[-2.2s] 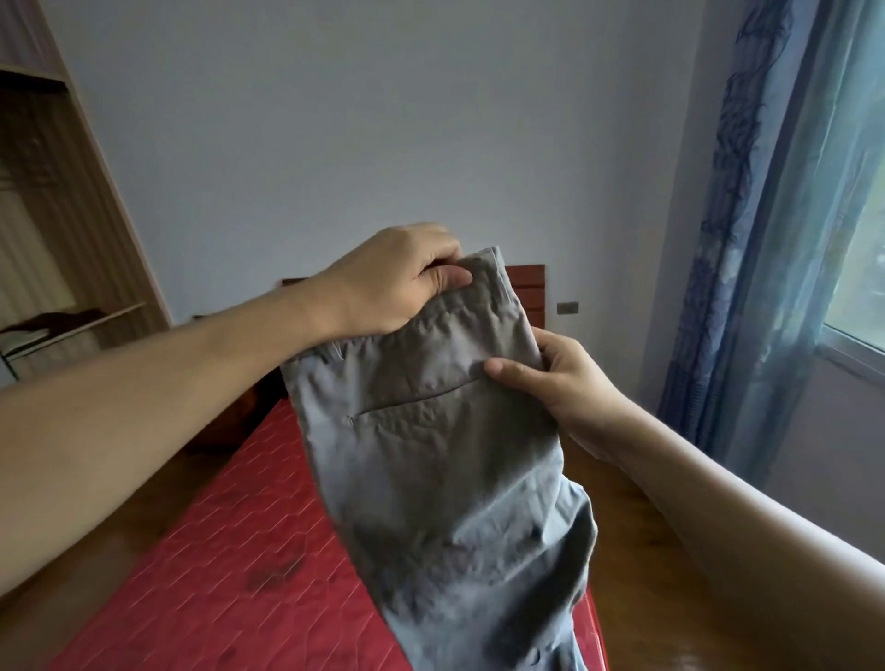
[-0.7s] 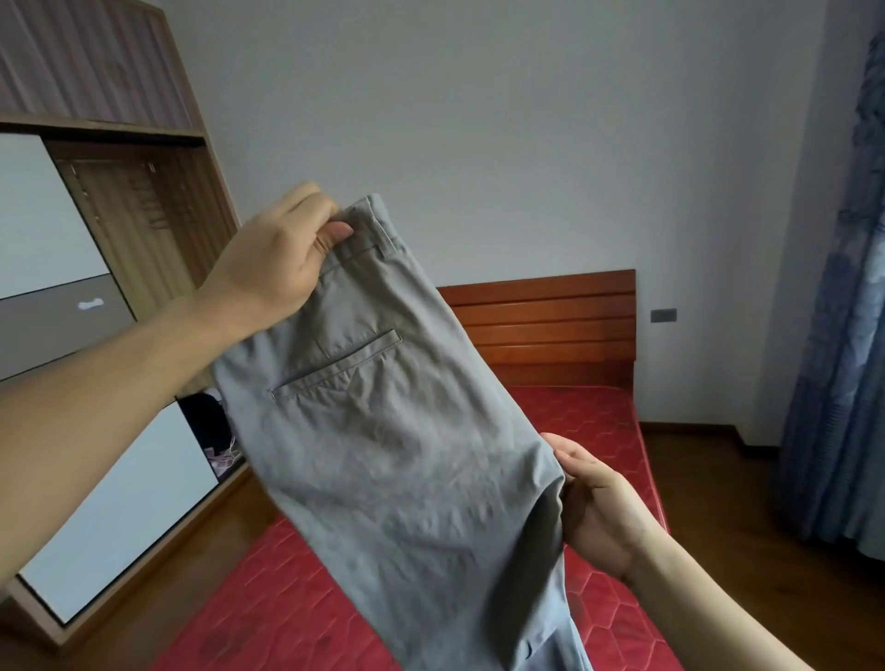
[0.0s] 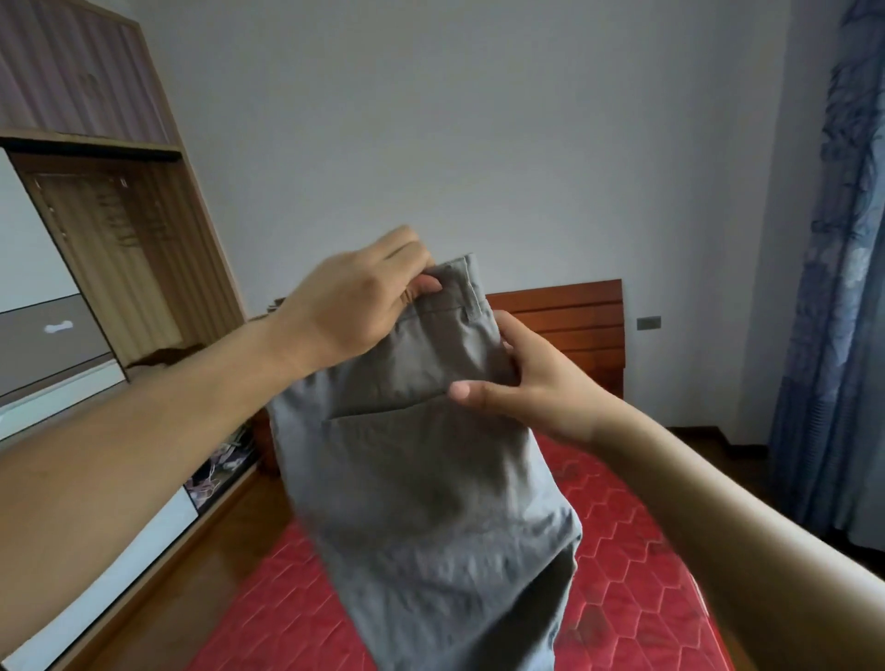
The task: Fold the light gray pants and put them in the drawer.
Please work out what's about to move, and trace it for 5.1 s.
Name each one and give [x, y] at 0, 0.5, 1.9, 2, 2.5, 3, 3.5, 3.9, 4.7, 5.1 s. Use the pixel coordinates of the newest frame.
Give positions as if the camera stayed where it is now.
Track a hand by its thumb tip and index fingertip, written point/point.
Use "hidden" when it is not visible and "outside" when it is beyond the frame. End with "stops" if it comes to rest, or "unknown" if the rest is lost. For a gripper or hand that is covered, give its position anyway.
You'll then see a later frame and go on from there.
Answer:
light gray pants: [436, 491] [363, 488] [497, 654] outside [525, 635] outside outside outside outside outside
left hand: [443, 271]/[411, 277] [315, 278]/[303, 281] [412, 535]/[422, 512] [423, 564]/[434, 543] [461, 483]/[473, 470] outside/[479, 646] outside outside outside outside
right hand: [451, 395]/[452, 337] [430, 536]/[446, 522] [527, 536]/[532, 516] [543, 576]/[551, 562] [548, 488]/[549, 476] outside outside outside outside outside

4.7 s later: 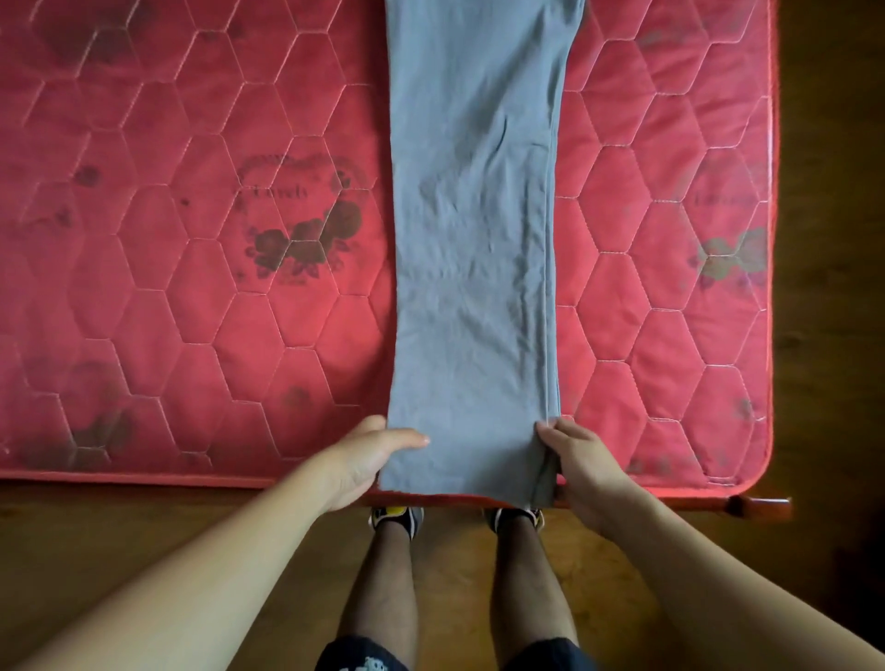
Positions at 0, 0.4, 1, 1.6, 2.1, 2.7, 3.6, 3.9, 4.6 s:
light gray pants: [477, 214] [478, 217] [477, 232] [470, 235] [469, 206] [470, 151] [469, 248] stops
left hand: [436, 439]/[422, 427] [445, 443]/[443, 442] [432, 379]/[434, 378] [430, 401]/[431, 395] [420, 326]/[422, 325] [400, 196]/[376, 148] [451, 187]/[441, 141] [445, 367]/[444, 322] [427, 461]/[432, 425]
right hand: [535, 425]/[536, 440] [542, 429]/[541, 440] [532, 432]/[526, 439] [518, 431]/[529, 444] [526, 332]/[538, 343] [540, 204]/[545, 184] [476, 169]/[491, 124] [480, 356]/[488, 309] [512, 457]/[500, 430]

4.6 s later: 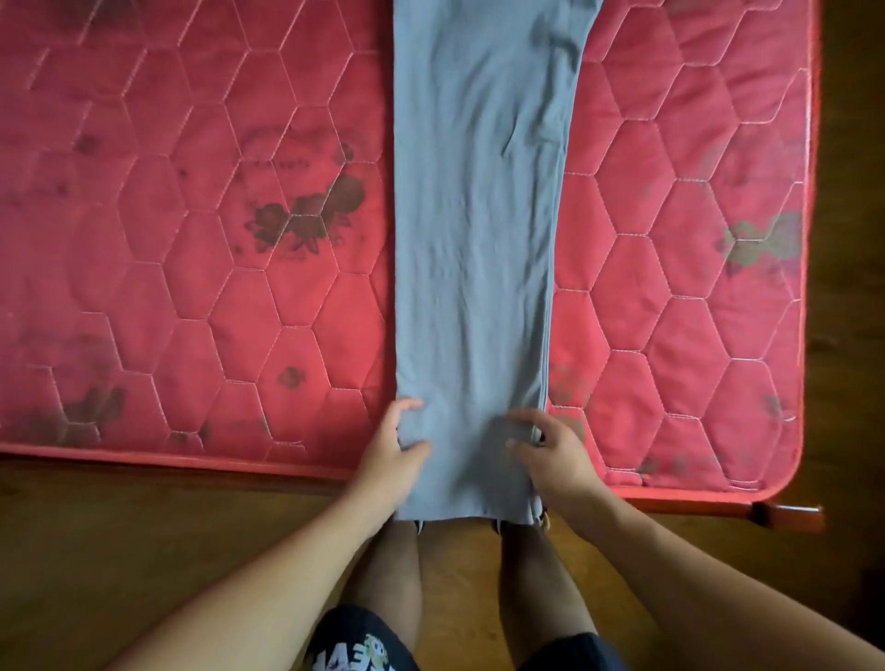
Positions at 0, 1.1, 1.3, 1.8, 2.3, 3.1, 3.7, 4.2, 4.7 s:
light gray pants: [477, 221] [482, 82] [482, 88] [485, 208] [486, 210] [485, 202] [484, 138] [486, 165] [486, 217]
left hand: [426, 449]/[432, 411] [408, 237]/[411, 225] [406, 244]/[409, 233] [413, 383]/[417, 376] [421, 296]/[425, 275] [418, 281]/[425, 282] [413, 212]/[412, 218] [422, 332]/[428, 331] [422, 319]/[423, 325]
right hand: [516, 449]/[505, 419] [524, 223]/[531, 230] [511, 232]/[511, 222] [514, 370]/[503, 370] [513, 271]/[534, 244] [509, 298]/[502, 295] [521, 202]/[520, 216] [535, 328]/[529, 326] [520, 322]/[521, 333]

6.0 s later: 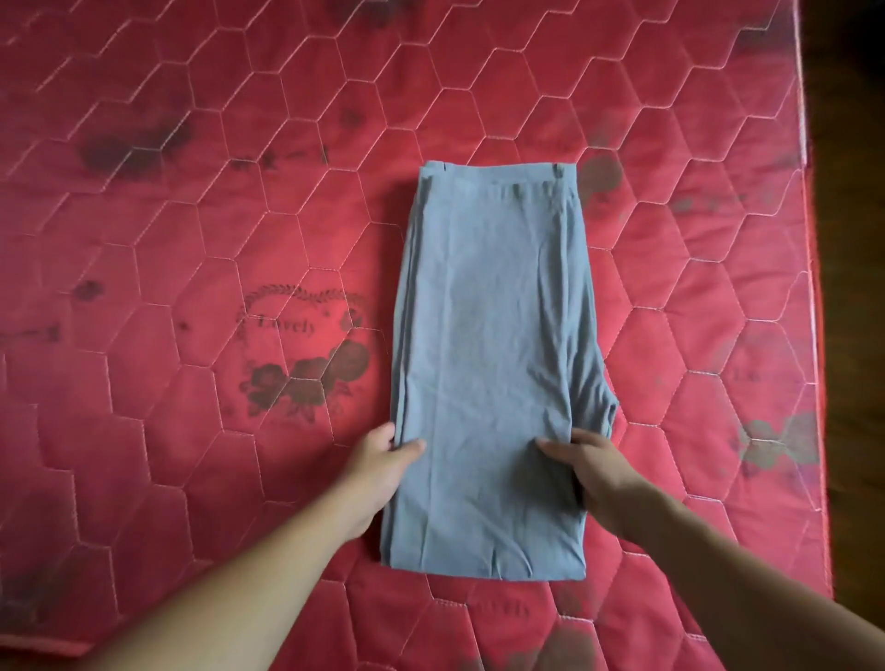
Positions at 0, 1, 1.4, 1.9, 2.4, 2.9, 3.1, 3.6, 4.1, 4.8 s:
light gray pants: [494, 374] [490, 474] [489, 498] [491, 470] [490, 458] [490, 458] [490, 458] [490, 458] [492, 484] [501, 382]
left hand: [425, 443]/[426, 442] [413, 634]/[403, 636] [429, 381]/[414, 336] [433, 302]/[439, 280] [468, 402]/[474, 346] [448, 534]/[458, 472] [447, 537]/[459, 472] [449, 646]/[456, 569] [380, 654]/[412, 639] [429, 413]/[414, 386]
right hand: [534, 449]/[531, 446] [524, 644]/[525, 641] [534, 367]/[547, 389] [553, 300]/[558, 312] [498, 404]/[509, 350] [507, 512]/[516, 454] [510, 522]/[518, 462] [510, 640]/[509, 565] [548, 659]/[527, 626] [558, 418]/[565, 406]

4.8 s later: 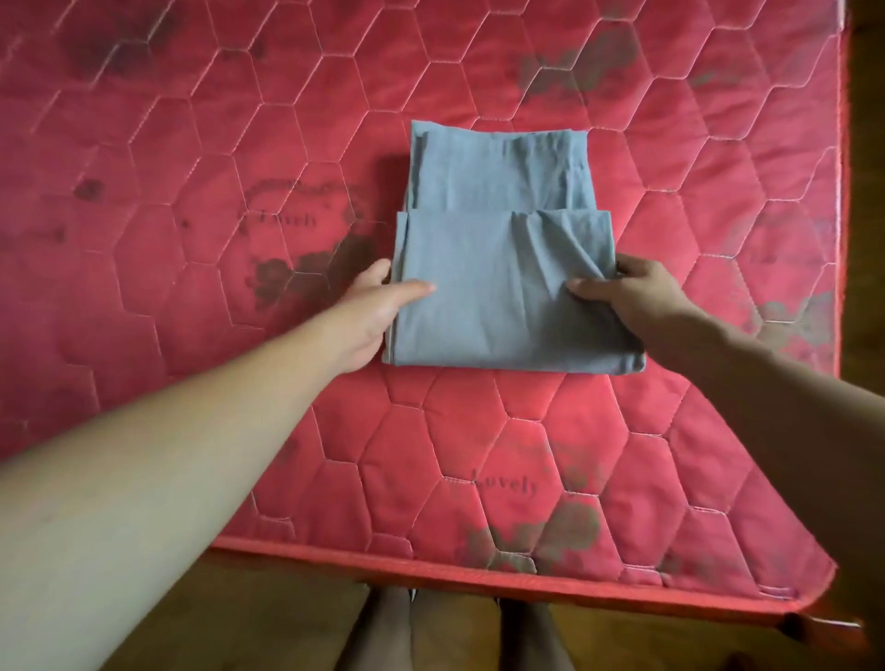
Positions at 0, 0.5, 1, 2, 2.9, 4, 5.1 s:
light gray pants: [507, 263] [498, 281] [508, 233] [502, 215] [502, 215] [505, 383] [530, 158]
left hand: [434, 292]/[419, 273] [426, 350]/[425, 335] [422, 207]/[421, 199] [479, 189]/[478, 131] [470, 263]/[466, 207] [463, 304]/[460, 254] [425, 184]/[433, 135]
right hand: [565, 292]/[573, 283] [553, 351]/[552, 348] [584, 223]/[583, 213] [519, 182]/[544, 128] [489, 279]/[503, 216] [513, 318]/[527, 252] [612, 173]/[643, 106]

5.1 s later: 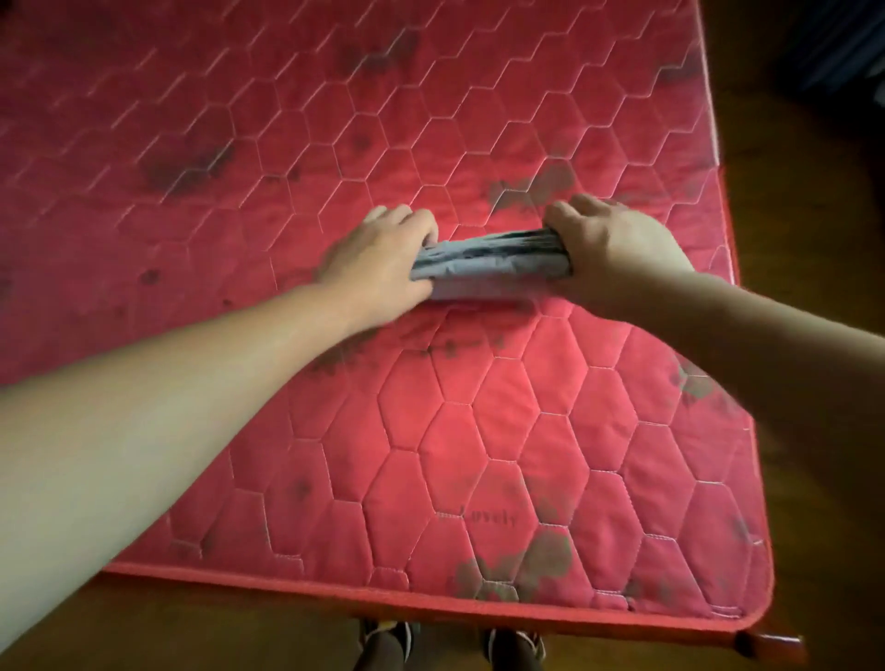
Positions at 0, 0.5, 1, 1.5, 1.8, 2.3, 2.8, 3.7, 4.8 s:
light gray pants: [491, 266] [495, 339] [492, 334] [492, 334] [496, 336] [493, 332] [499, 297] hidden hidden
left hand: [422, 282]/[427, 253] [421, 374]/[428, 358] [459, 364]/[461, 322] [467, 312]/[464, 272] [447, 347]/[430, 306] [432, 340]/[447, 300] [383, 315]/[400, 201] unknown
right hand: [544, 276]/[559, 236] [519, 390]/[535, 376] [488, 360]/[508, 322] [506, 305]/[521, 271] [525, 354]/[555, 320] [536, 332]/[547, 291] [604, 348]/[598, 197] unknown

